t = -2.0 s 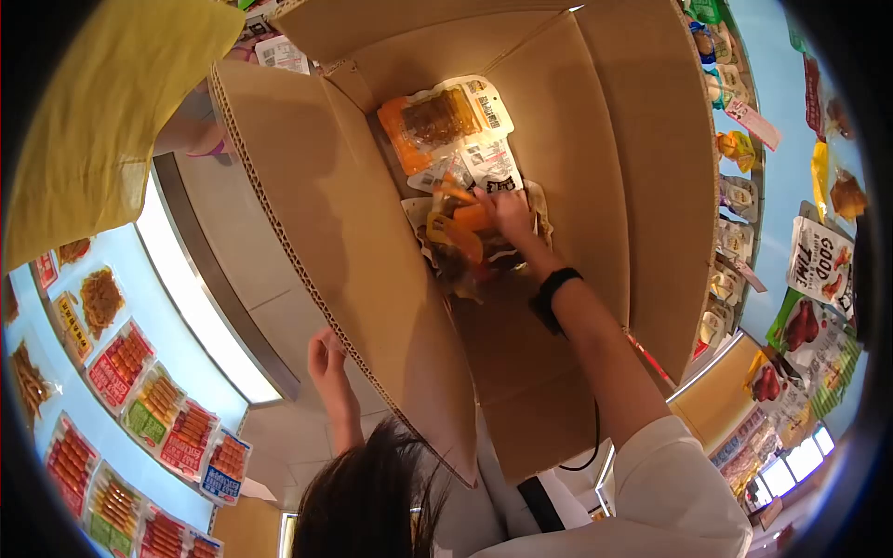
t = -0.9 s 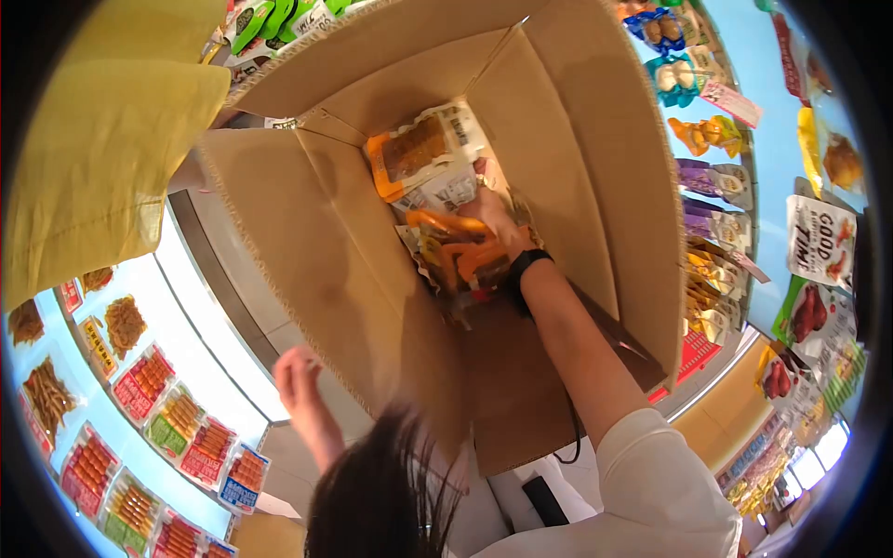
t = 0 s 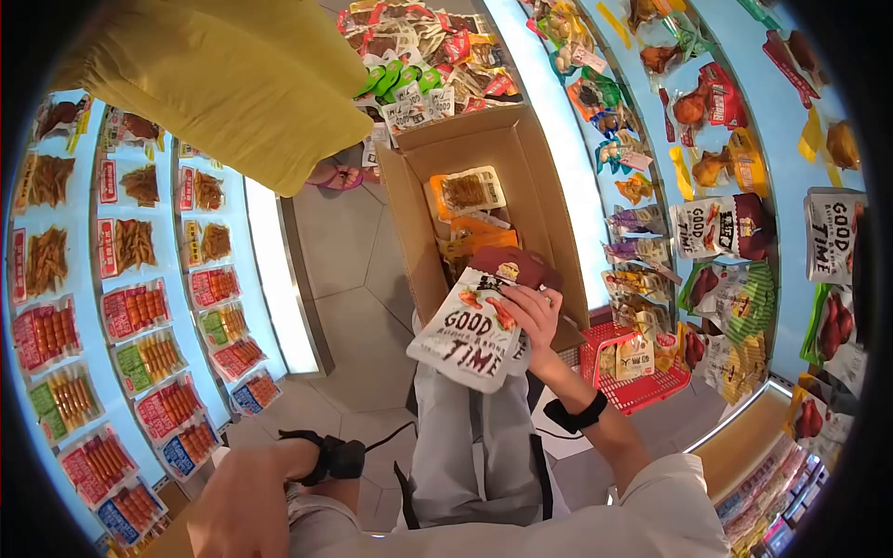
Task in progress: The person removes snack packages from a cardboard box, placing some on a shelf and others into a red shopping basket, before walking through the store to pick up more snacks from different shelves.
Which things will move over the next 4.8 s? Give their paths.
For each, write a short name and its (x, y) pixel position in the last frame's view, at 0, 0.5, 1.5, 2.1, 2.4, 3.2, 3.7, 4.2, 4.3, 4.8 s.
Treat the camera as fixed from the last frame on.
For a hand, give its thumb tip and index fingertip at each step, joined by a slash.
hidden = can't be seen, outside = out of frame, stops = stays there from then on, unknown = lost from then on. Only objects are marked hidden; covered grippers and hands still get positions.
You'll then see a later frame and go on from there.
maroon and white Good Time snack pouch: (474, 321) (462, 354) (371, 499) (381, 365) (394, 352) (533, 509) hidden hidden hidden hidden
maroon and white Good Time snack pouch: (518, 346) (500, 277) (341, 435) (369, 337) (383, 325) (501, 346) hidden hidden hidden hidden
left hand: (186, 556)/outside (458, 325)/(473, 323) (324, 475)/(326, 445) (369, 360)/(368, 349) (384, 345)/(383, 337) (521, 432)/(545, 415) (764, 546)/(774, 523) unknown
right hand: (506, 320)/(505, 300) (488, 340)/(471, 338) (461, 328)/(465, 322) (487, 215)/(492, 213) (482, 220)/(487, 221) (703, 490)/(719, 492) unknown

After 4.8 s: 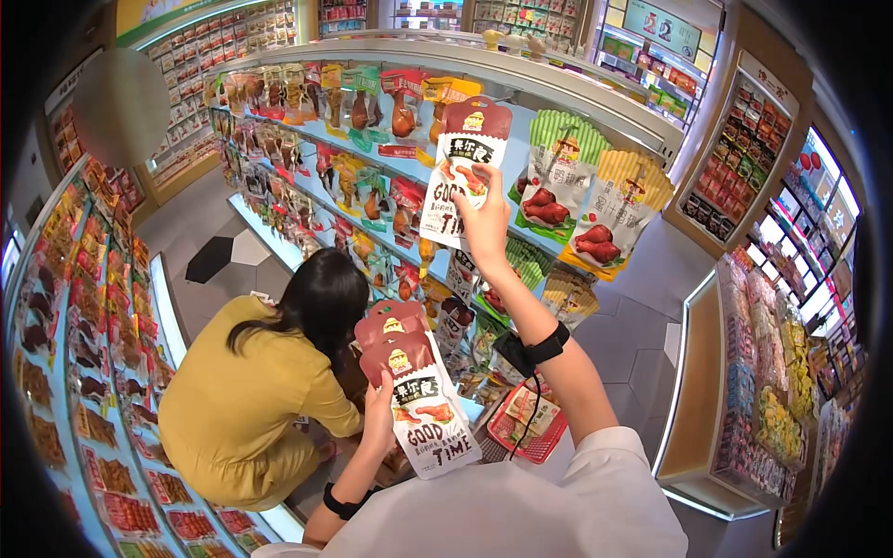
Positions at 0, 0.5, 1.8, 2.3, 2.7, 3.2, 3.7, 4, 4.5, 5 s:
maroon and white Good Time snack pouch: (465, 173) (480, 158) (505, 143) (505, 143) (505, 143) hidden hidden hidden hidden hidden
maroon and white Good Time snack pouch: (421, 405) (431, 409) (488, 288) (458, 171) (451, 166) (494, 152) (494, 152) (494, 152) (494, 152) hidden
maroon and white Good Time snack pouch: (391, 324) (399, 327) (405, 356) (391, 381) (408, 376) (416, 379) (452, 273) (465, 176) (454, 171) (481, 158)
left hand: (385, 373)/(394, 366) (393, 374)/(402, 367) (398, 359)/(398, 345) (390, 391)/(379, 375) (407, 388)/(396, 373) (413, 389)/(401, 369) (413, 335)/(403, 317) (390, 361)/(388, 349) (386, 371)/(384, 362) (401, 382)/(403, 372)
right hand: (457, 195)/(477, 170) (474, 171)/(495, 152) (488, 295)/(490, 275) (460, 164)/(469, 158) (455, 157)/(466, 155) (471, 208)/(499, 199) (452, 283)/(454, 267) (462, 174)/(470, 167) (454, 163)/(463, 164) (471, 159)/(482, 158)

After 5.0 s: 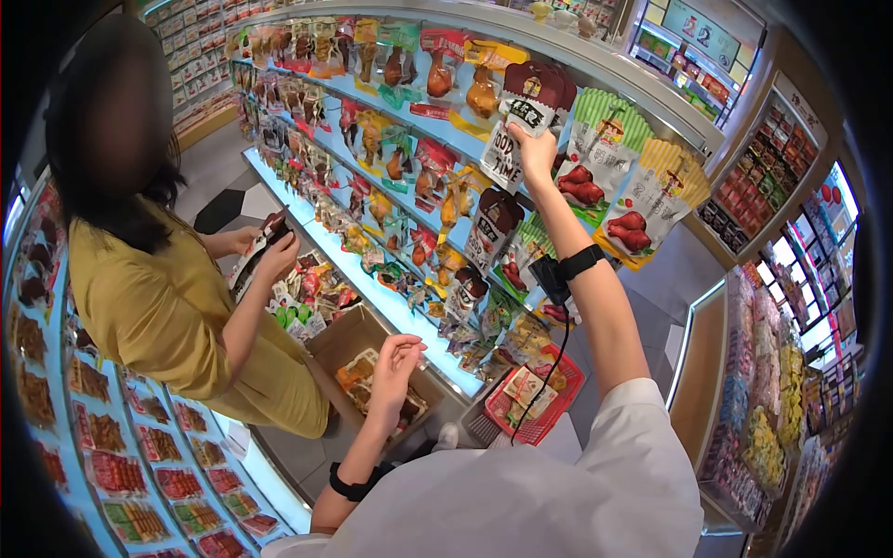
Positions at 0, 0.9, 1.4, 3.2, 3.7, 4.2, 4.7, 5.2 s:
open cardboard box: (366, 377) (366, 377) (366, 377) (366, 377) (366, 377) (366, 377) (366, 377) (340, 326)
left hand: (417, 350)/(419, 340) outside outside unknown
right hand: (511, 125)/(522, 127) (575, 390)/(575, 392) (576, 484)/(576, 486) unknown

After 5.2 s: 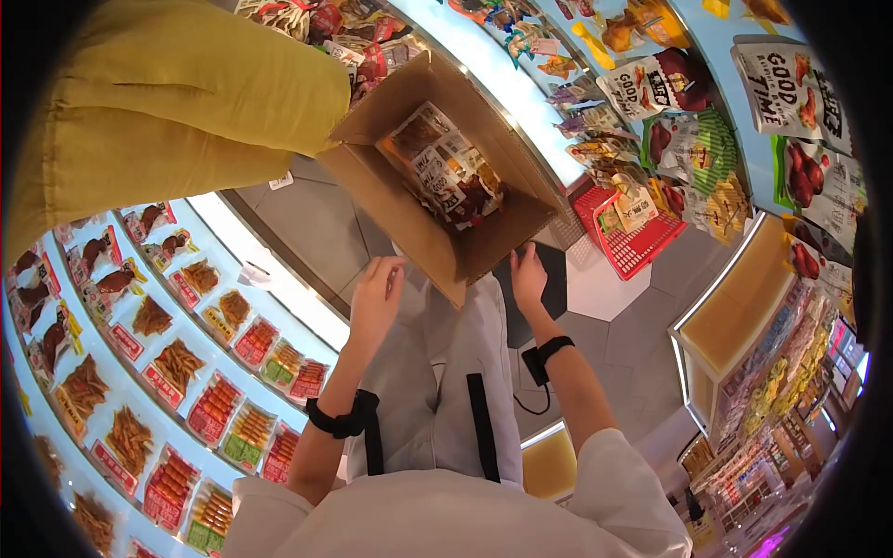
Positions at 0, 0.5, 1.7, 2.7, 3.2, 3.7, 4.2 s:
left hand: (401, 272)/(402, 264) (429, 268)/(426, 261) (322, 298)/(324, 282) (344, 292)/(341, 276) (408, 318)/(404, 302) (406, 295)/(403, 285) (422, 236)/(424, 229)
right hand: (514, 255)/(526, 248) (532, 281)/(537, 273) (485, 296)/(491, 290) (532, 307)/(531, 302) (534, 318)/(535, 318) (493, 262)/(495, 260) (461, 187)/(469, 187)

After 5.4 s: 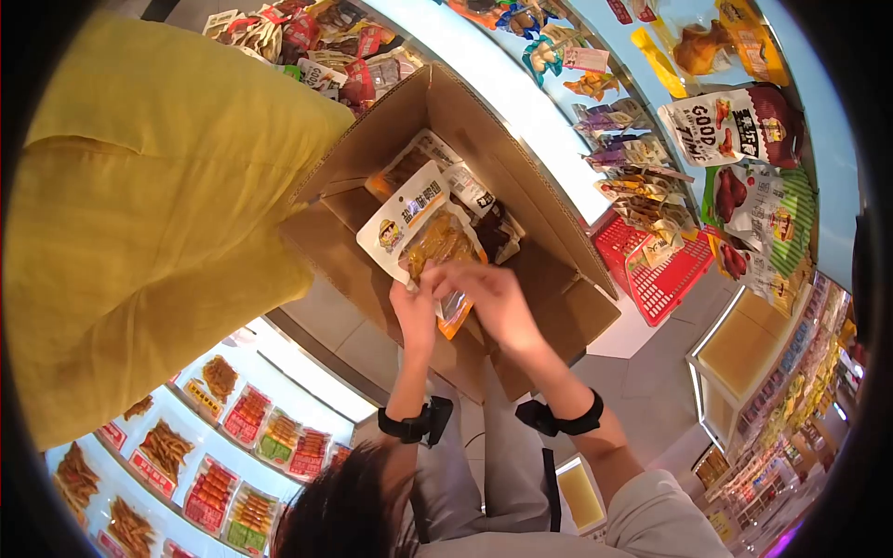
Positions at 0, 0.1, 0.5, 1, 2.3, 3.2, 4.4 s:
orange and white duck wing pouch: (426, 244) (414, 256) (356, 294) (369, 301) hidden hidden hidden
left hand: (425, 270)/(419, 256) (416, 267)/(405, 254) (360, 319)/(341, 311) (353, 303)/(341, 290) (84, 423)/(119, 329) (412, 329)/(412, 322) (395, 321)/(398, 317)
right hand: (464, 266)/(448, 274) (492, 204)/(477, 215) (438, 259)/(440, 261) (456, 245)/(461, 240) unknown

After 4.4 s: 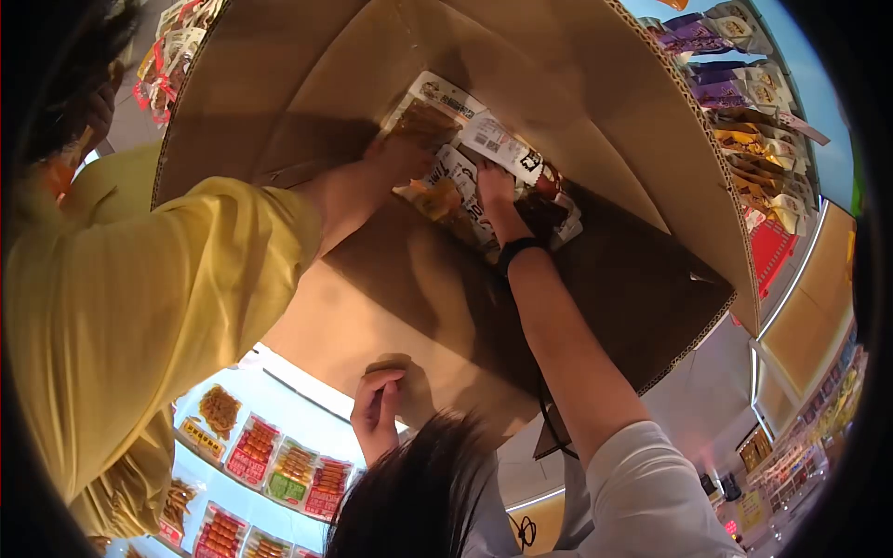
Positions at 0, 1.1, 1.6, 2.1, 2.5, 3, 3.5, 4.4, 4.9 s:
left hand: (394, 384)/(399, 376) (394, 383)/(401, 374) (391, 506)/(404, 476) unknown
right hand: (477, 169)/(482, 158) (498, 179)/(499, 179) (628, 238)/(612, 224) unknown

